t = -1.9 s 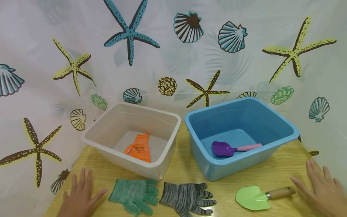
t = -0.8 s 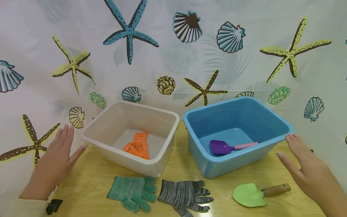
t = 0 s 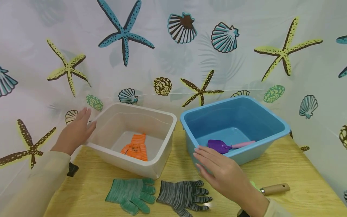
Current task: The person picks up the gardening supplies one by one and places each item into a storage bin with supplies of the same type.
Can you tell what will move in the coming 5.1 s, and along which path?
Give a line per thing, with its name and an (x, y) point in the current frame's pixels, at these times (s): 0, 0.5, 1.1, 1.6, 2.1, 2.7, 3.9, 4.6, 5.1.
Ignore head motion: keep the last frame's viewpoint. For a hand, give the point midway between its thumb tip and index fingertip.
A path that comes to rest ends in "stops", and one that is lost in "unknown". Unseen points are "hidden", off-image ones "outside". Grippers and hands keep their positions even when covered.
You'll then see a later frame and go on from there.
left hand: (99, 115) (105, 113) (106, 115) (105, 117) (102, 121) (101, 128) (143, 120) (221, 153) (226, 150)
right hand: (195, 158) (158, 165) (152, 163) (157, 162) (165, 158) (170, 155) (210, 138) (267, 115) (271, 118)

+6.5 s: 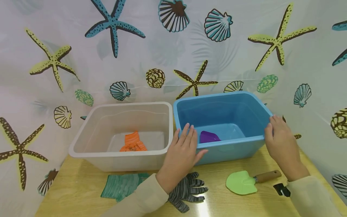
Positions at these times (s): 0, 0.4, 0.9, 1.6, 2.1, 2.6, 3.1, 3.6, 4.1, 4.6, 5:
gray striped glove: (183, 190) (183, 190) (183, 190) (183, 190) (183, 190) (183, 190) (183, 190) (170, 189) (163, 191) (166, 199) (165, 198)
left hand: (201, 139) (198, 139) (197, 137) (197, 138) (164, 129) (99, 112) (92, 116) (90, 118) stops
right hand: (266, 120) (266, 123) (265, 123) (265, 125) (250, 129) (199, 164) (172, 182) (161, 179) (159, 179) (161, 179) (166, 182)

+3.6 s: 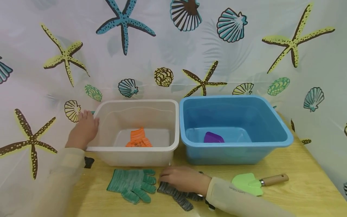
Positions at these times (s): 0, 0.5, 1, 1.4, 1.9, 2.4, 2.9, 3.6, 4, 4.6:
gray striped glove: (179, 193) (175, 193) (178, 201) (178, 201) (176, 197) (178, 194) (180, 185) (173, 145) (159, 110) (139, 94)
right hand: (166, 177) (164, 178) (166, 178) (170, 181) (174, 174) (183, 169) (190, 164) (193, 118) (180, 88) (154, 79)

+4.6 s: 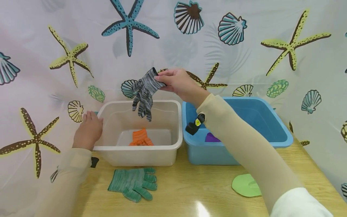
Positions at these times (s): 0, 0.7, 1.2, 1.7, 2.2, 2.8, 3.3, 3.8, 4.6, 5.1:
gray striped glove: (145, 92) (129, 108) (130, 110) (124, 119) (128, 118) (136, 124) (139, 127) (141, 127) stops
right hand: (158, 79) (137, 99) (136, 100) (132, 108) (135, 111) (147, 117) (152, 119) unknown

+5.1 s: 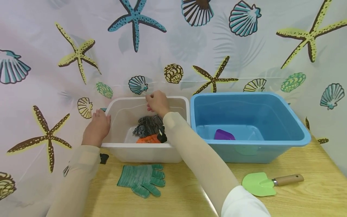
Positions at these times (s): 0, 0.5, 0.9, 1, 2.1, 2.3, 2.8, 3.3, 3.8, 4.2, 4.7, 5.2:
right hand: (149, 100) (146, 88) (132, 89) (126, 97) (134, 183) (135, 184) (130, 186) (133, 180) (128, 179) stops

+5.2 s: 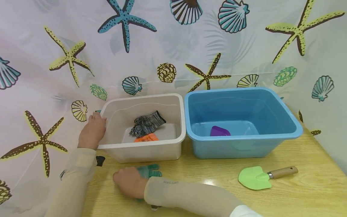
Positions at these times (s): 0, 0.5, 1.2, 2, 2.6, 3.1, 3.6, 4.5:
green glove: (142, 174) (141, 180) (146, 182) (145, 171) (138, 149) (133, 115) (123, 97) (128, 98)
right hand: (124, 179) (125, 176) (136, 169) (144, 155) (142, 126) (138, 91) (131, 75) (136, 84)

